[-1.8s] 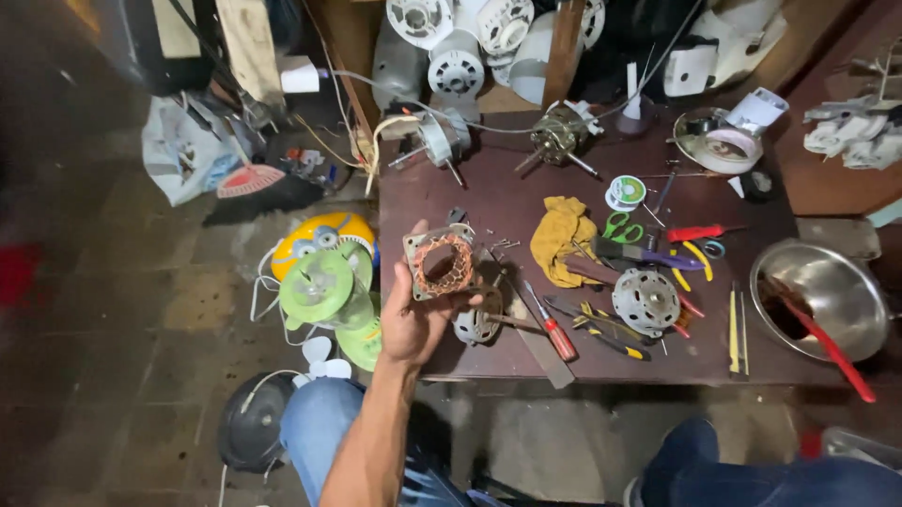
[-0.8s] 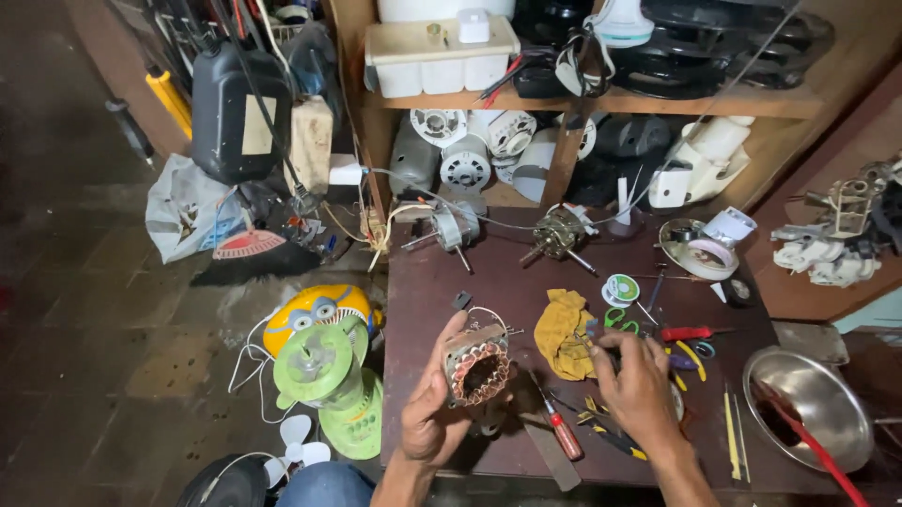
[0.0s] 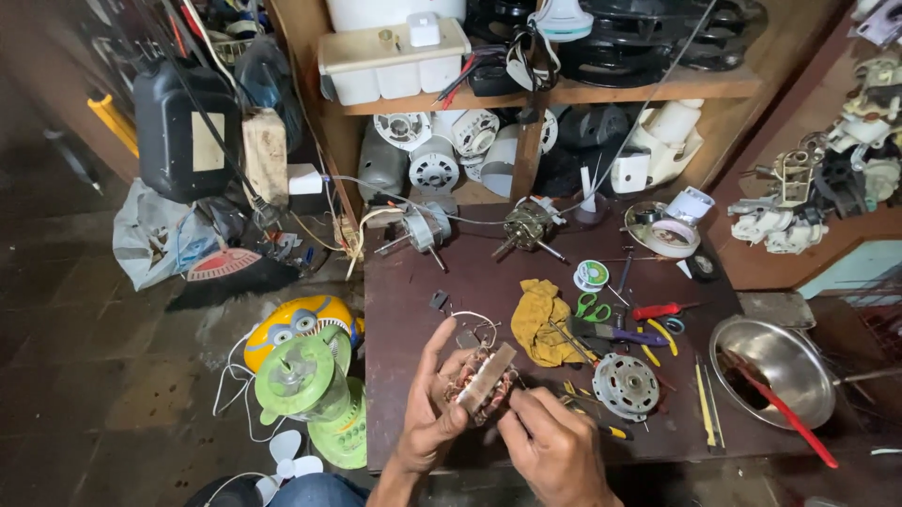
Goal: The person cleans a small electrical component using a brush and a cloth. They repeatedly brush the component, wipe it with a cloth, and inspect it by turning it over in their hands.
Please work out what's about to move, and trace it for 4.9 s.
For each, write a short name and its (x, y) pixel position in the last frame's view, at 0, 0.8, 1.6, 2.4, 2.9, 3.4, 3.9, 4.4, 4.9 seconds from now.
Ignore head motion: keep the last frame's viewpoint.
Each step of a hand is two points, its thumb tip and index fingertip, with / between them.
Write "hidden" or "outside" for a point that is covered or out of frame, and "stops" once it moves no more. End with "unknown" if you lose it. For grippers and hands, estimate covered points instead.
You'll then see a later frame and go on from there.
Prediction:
copper-wound motor stator: (483, 383) (495, 396) (506, 387) (509, 404) (507, 400) (504, 407) (518, 392) (503, 408) (499, 414)
left hand: (463, 412)/(452, 319) (471, 426)/(477, 336) (485, 415)/(495, 358) (481, 433)/(505, 361) (492, 431)/(498, 368) (484, 427)/(493, 370) (491, 412)/(491, 359) (488, 437)/(492, 358) (472, 440)/(494, 360)
right hand: (509, 406)/(507, 402) (504, 413)/(496, 431) (520, 411)/(529, 435) (513, 419)/(503, 438) (513, 425)/(514, 437) (507, 435)/(511, 449) (525, 413)/(516, 438) (507, 428)/(505, 439) (503, 427)/(500, 450)

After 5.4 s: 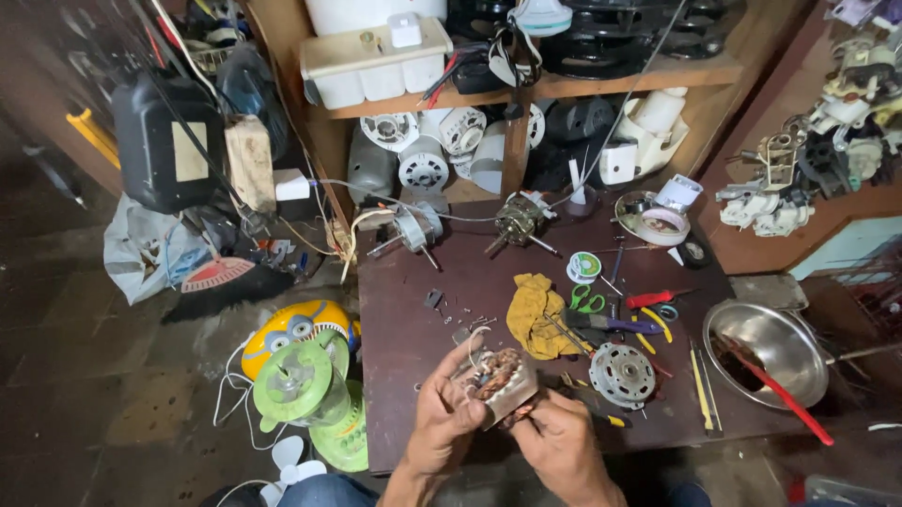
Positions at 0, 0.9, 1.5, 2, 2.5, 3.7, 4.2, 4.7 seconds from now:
copper-wound motor stator: (505, 387) (490, 430) (531, 413) (523, 421) (512, 418) (515, 460) (510, 472) (506, 464)
left hand: (485, 407)/(480, 335) (475, 485)/(486, 356) (515, 473)/(491, 344) (510, 473)/(488, 356) (492, 464)/(486, 356) outside/(514, 390) outside/(507, 403) (475, 493)/(505, 384)
right hand: (514, 406)/(525, 426) (498, 459)/(490, 452) (529, 433)/(530, 416) (527, 442)/(523, 415) (530, 446)/(523, 449) unknown

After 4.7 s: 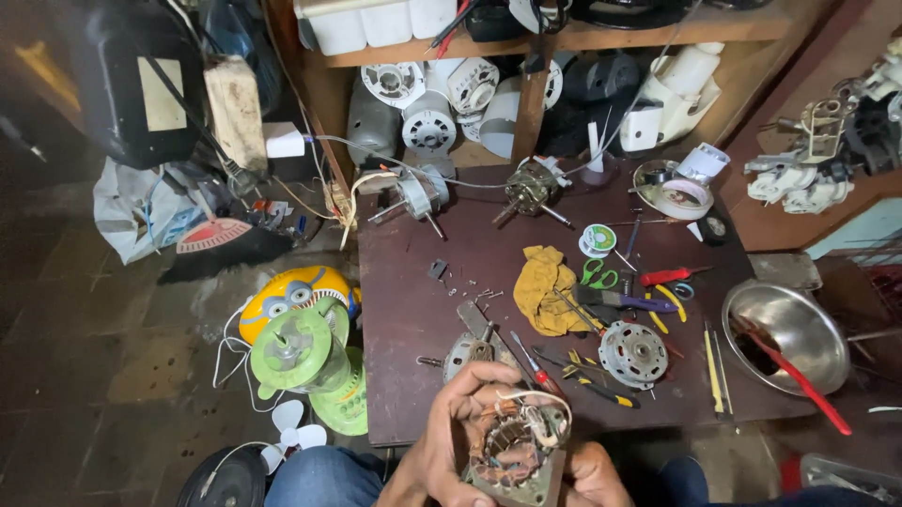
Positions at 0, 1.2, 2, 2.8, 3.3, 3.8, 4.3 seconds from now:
copper-wound motor stator: (516, 455) (533, 393) (474, 346) (470, 354) (492, 365) (497, 374) (502, 375)
brown sandpaper stick: hidden hidden (587, 417) (600, 407) (526, 401) hidden hidden
left hand: (487, 494)/(519, 374) (520, 436)/(511, 349) (431, 350)/(478, 325) (437, 353)/(497, 342) (454, 366)/(504, 343) (459, 387)/(491, 322) (463, 389)/(492, 323)
right hand: (508, 474)/(496, 454) (545, 428)/(542, 439) (594, 406)/(568, 391) (606, 409)/(596, 380) (525, 407)/(520, 382) (497, 398)/(507, 441) (501, 400)/(506, 433)

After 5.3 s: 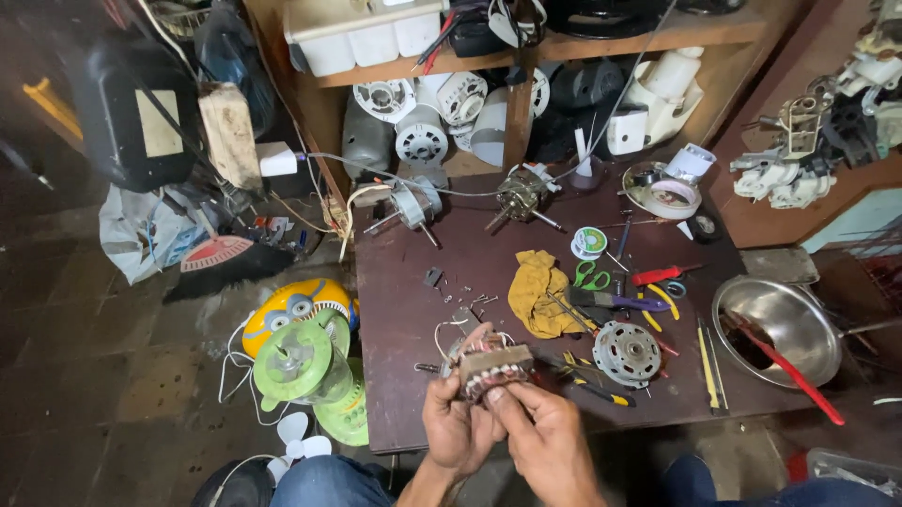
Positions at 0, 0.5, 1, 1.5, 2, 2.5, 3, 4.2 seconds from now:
copper-wound motor stator: (493, 366) (461, 368) (463, 375) (462, 379) (464, 364) (471, 355) (451, 334) (478, 341)
red toothbrush: (792, 372) (792, 372) (792, 372) (792, 372) (792, 372) (786, 365) (830, 355) (551, 399)
brown sandpaper stick: hidden (566, 409) (579, 379) (571, 391) stops
left hand: (455, 377)/(490, 326) (433, 369)/(486, 330) (428, 372)/(483, 335) (426, 372)/(484, 333) (435, 366)/(493, 356) (436, 357)/(496, 342) (419, 344)/(460, 315) (457, 357)/(459, 307)
right hand: (496, 397)/(492, 405) (574, 414)/(571, 382) (579, 385)/(580, 353) (576, 394)/(584, 369) (732, 373)/(758, 347) (792, 404)/(821, 420) (832, 399)/(836, 415) (577, 403)/(544, 421)

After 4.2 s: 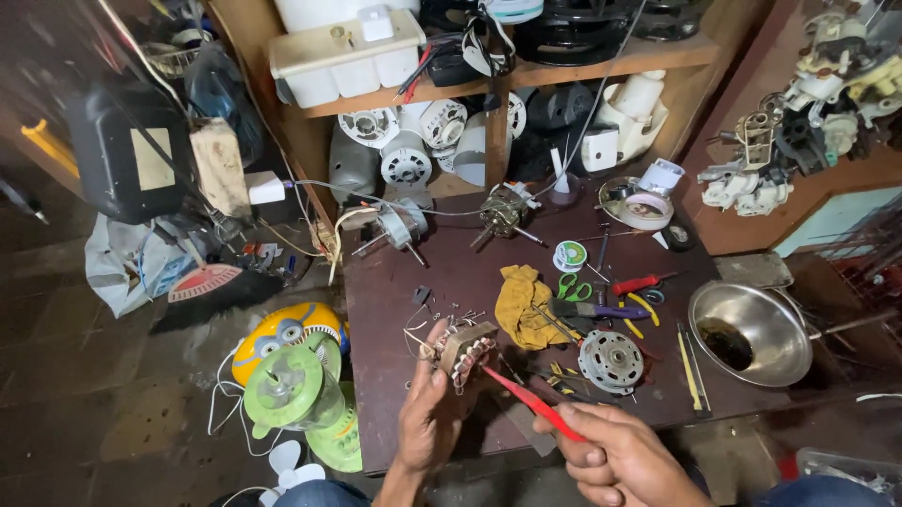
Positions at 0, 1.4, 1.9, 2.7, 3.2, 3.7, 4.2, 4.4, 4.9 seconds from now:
copper-wound motor stator: (464, 352) (379, 338) (397, 345) (413, 346) (414, 342) (416, 347) (424, 347) (435, 348) (467, 368)
red toothbrush: (530, 400) (767, 366) (758, 375) stops
yellow cloth: (527, 307) (527, 307) (522, 301) (538, 291) (526, 296) (478, 352) (508, 359) (517, 386) (502, 399)
left hand: (444, 368)/(445, 321) (347, 352)/(391, 318) (363, 352)/(412, 326) (381, 357)/(425, 332) (383, 354)/(423, 321) (381, 358)/(436, 320) (394, 360)/(430, 324) (414, 369)/(436, 330) (456, 401)/(460, 336)
right hand: (562, 408)/(532, 429) (783, 392)/(777, 388) (523, 326)/(534, 334) (592, 257)/(583, 262) (574, 272)/(560, 270) (475, 378)/(500, 341) (549, 358)/(542, 352) (563, 366)/(523, 345) (489, 417)/(479, 430)

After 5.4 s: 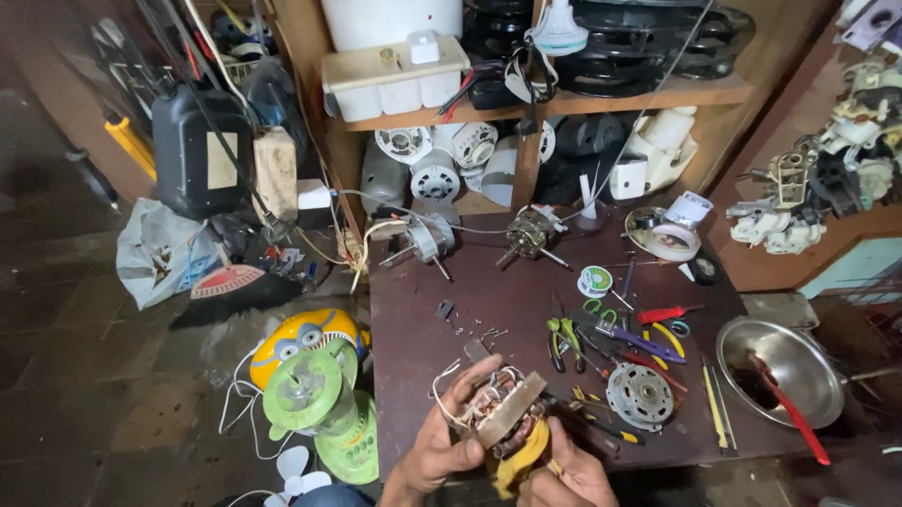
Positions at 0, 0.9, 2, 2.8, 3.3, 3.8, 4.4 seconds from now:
copper-wound motor stator: (505, 408) (515, 410) (494, 408) (493, 399) (439, 372) (414, 365) (428, 373)
yellow cloth: (524, 453) (531, 463) (533, 443) (530, 425) (597, 376) (622, 355) (622, 355)
left hand: (479, 443)/(495, 358) (502, 452)/(498, 365) (472, 435)/(486, 370) (478, 434)/(482, 375) (408, 402)/(437, 344) (366, 380)/(413, 343) (386, 362)/(433, 346)
right hand: (551, 420)/(487, 434) (570, 460)/(543, 419) (513, 474)/(496, 426) (594, 430)/(529, 403) (627, 401)/(645, 344) (557, 430)/(567, 399) (573, 438)/(561, 408)

